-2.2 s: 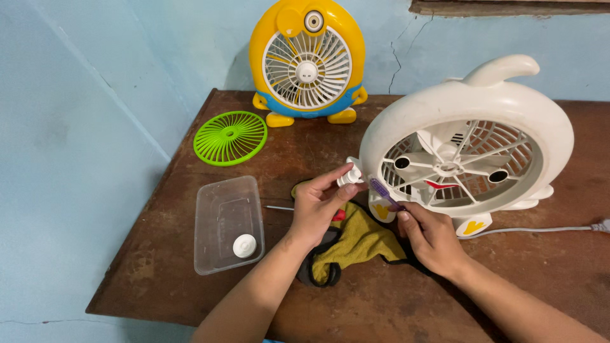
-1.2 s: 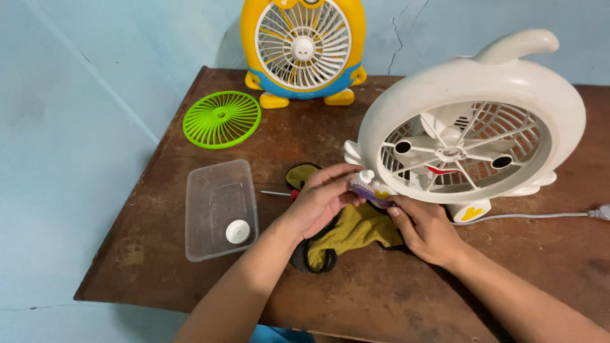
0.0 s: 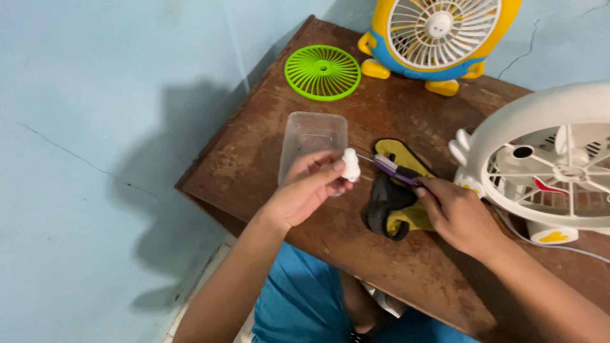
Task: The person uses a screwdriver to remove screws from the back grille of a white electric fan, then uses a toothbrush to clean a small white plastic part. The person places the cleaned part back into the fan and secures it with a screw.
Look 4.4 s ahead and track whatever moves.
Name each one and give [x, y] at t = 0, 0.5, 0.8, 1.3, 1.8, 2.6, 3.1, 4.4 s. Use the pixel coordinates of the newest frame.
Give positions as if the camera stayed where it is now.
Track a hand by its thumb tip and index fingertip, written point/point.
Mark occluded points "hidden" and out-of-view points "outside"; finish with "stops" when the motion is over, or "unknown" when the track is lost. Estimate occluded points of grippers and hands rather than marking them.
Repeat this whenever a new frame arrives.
small white plastic knob: [350, 165] [293, 162] [332, 166] [520, 185] [569, 176] [552, 151] [533, 143] [536, 152]
purple toothbrush: [404, 175] [319, 158] [345, 165] [348, 169] stops
white electric fan: [562, 162] [562, 162] [562, 162] [562, 162] [562, 162] [562, 162] [562, 162] [508, 136]
left hand: [337, 166]/[351, 160] [297, 172]/[296, 157] [338, 177]/[333, 157] [509, 189]/[529, 168] [534, 191]/[553, 166] [497, 159]/[535, 140] [496, 154]/[523, 132] [524, 167]/[541, 150]
right hand: [422, 195]/[419, 184] [341, 168]/[335, 151] [351, 169]/[347, 149] [516, 200]/[540, 179] [560, 199]/[584, 181] [556, 176]/[561, 152] [527, 158]/[546, 141] [548, 158]/[558, 150]

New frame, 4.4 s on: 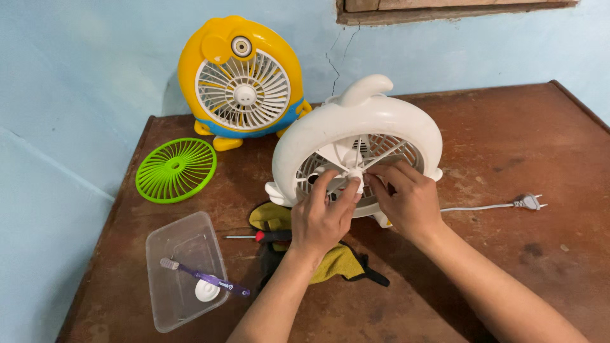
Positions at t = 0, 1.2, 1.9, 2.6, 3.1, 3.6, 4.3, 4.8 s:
red and black screwdriver: [265, 236] [255, 237] [248, 223] [252, 234] [321, 222] [381, 216] stops
small metal screw: hidden hidden hidden hidden [262, 214] [332, 203] [335, 206] [330, 206]
left hand: [356, 194]/[356, 178] [203, 261]/[208, 252] [195, 241]/[210, 228] [196, 230]/[204, 216] [257, 217]/[255, 211] [325, 196]/[325, 191] [325, 209]/[328, 202] [326, 211]/[327, 205]
right hand: [369, 179]/[371, 170] [280, 252]/[272, 240] [259, 229]/[253, 214] [261, 244]/[251, 228] [332, 226]/[320, 215] [386, 227]/[387, 210] stops

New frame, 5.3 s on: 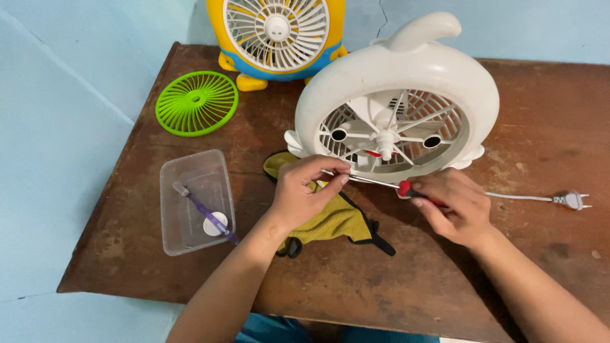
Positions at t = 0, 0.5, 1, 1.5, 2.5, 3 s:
red and black screwdriver: [405, 190] [412, 186] [428, 180] [461, 175] [440, 182] [430, 182]
small metal screw: [327, 171] [351, 176] [361, 166] [405, 141] [393, 144] hidden
left hand: [344, 176]/[346, 165] [349, 177]/[348, 168] [353, 178]/[343, 150] [376, 168]/[364, 125] [390, 154]/[379, 127] [389, 155]/[381, 135]
right hand: [415, 198]/[417, 186] [432, 193]/[430, 181] [449, 183]/[449, 174] [476, 187]/[488, 182] [447, 194]/[456, 196] [430, 202]/[433, 193]

